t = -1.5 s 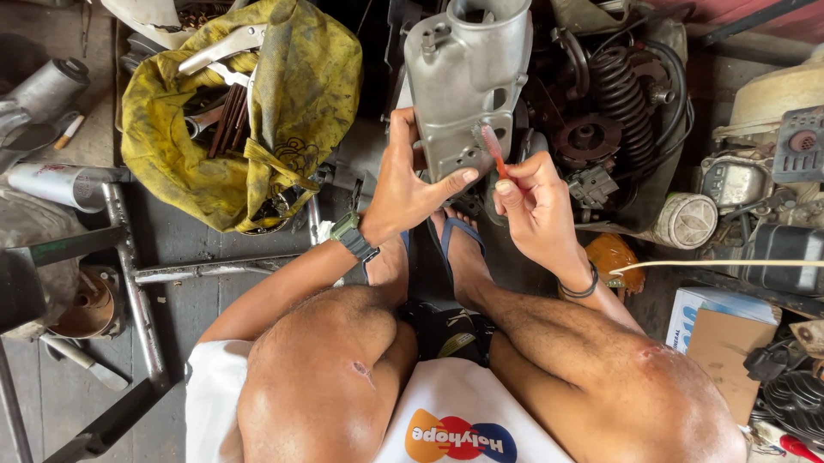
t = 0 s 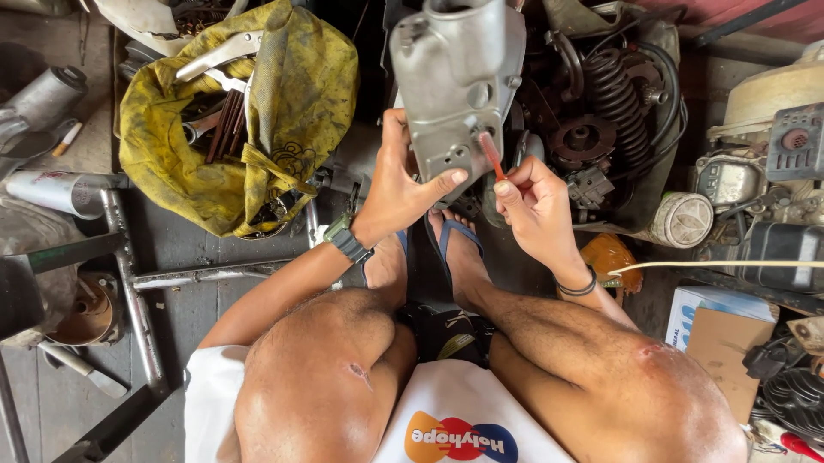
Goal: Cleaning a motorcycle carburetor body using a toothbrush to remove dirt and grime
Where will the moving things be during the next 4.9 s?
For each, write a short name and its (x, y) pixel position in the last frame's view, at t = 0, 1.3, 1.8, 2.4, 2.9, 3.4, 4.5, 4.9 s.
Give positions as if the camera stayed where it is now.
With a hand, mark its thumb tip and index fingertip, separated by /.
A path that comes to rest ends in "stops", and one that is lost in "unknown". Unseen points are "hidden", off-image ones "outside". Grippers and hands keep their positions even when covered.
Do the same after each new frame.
silver metal carburetor body: (453, 90) (440, 78) (450, 89) (416, 76) (427, 81) (414, 75) (419, 78) (431, 81)
red toothbrush: (498, 168) (502, 165) (511, 152) (495, 161) (488, 161) (486, 163) (489, 161) (494, 157)
left hand: (464, 171)/(425, 116) (454, 161)/(419, 113) (459, 165)/(424, 118) (441, 148)/(406, 114) (449, 155)/(410, 116) (440, 146)/(399, 109) (444, 152)/(404, 109) (449, 156)/(410, 111)
right hand: (500, 180)/(502, 190) (506, 177)/(509, 189) (512, 167)/(514, 182) (501, 174)/(502, 188) stops

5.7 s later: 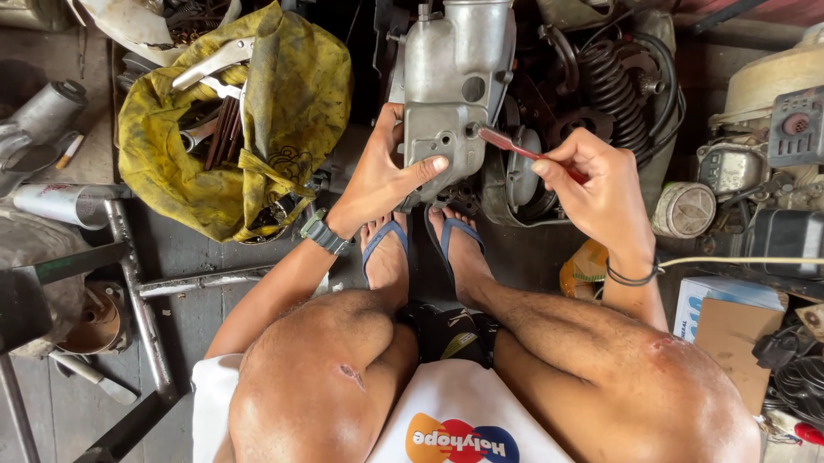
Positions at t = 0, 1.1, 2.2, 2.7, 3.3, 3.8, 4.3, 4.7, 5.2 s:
silver metal carburetor body: (453, 90) (470, 110) (474, 108) (471, 109) (474, 110) (474, 109) (470, 109) (469, 105) (474, 111)
red toothbrush: (528, 154) (521, 155) (527, 148) (504, 148) (506, 144) (526, 142) (502, 152) (510, 150) (492, 159)
left hand: (446, 155)/(423, 118) (466, 177)/(438, 132) (474, 179)/(433, 134) stops
right hand: (536, 168)/(543, 174) (528, 157)/(539, 149) (509, 150)/(546, 137) (492, 149)/(527, 134) (496, 143)/(528, 132) (505, 146)/(539, 133) (489, 155)/(523, 138) (495, 155)/(529, 140) (481, 163)/(516, 146)

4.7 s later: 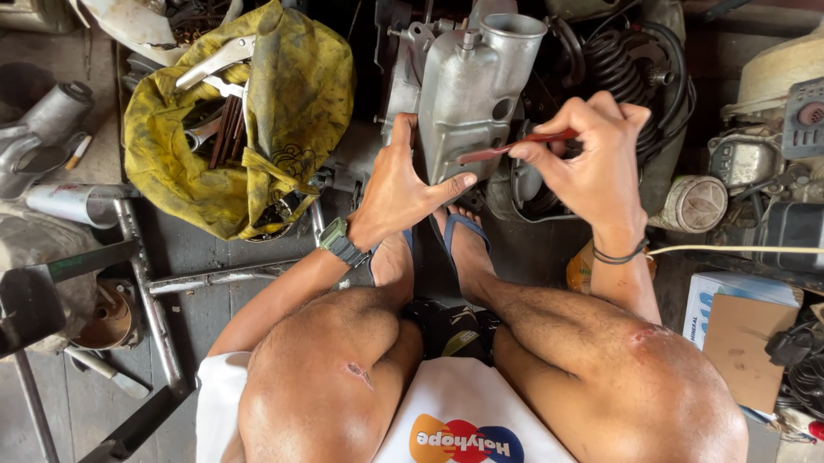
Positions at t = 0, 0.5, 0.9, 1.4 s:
red toothbrush: (515, 147) (496, 156) (503, 154) (522, 145)
right hand: (500, 152)/(534, 136) (485, 161)/(521, 142) (491, 157)/(526, 139) (504, 153)/(540, 135)

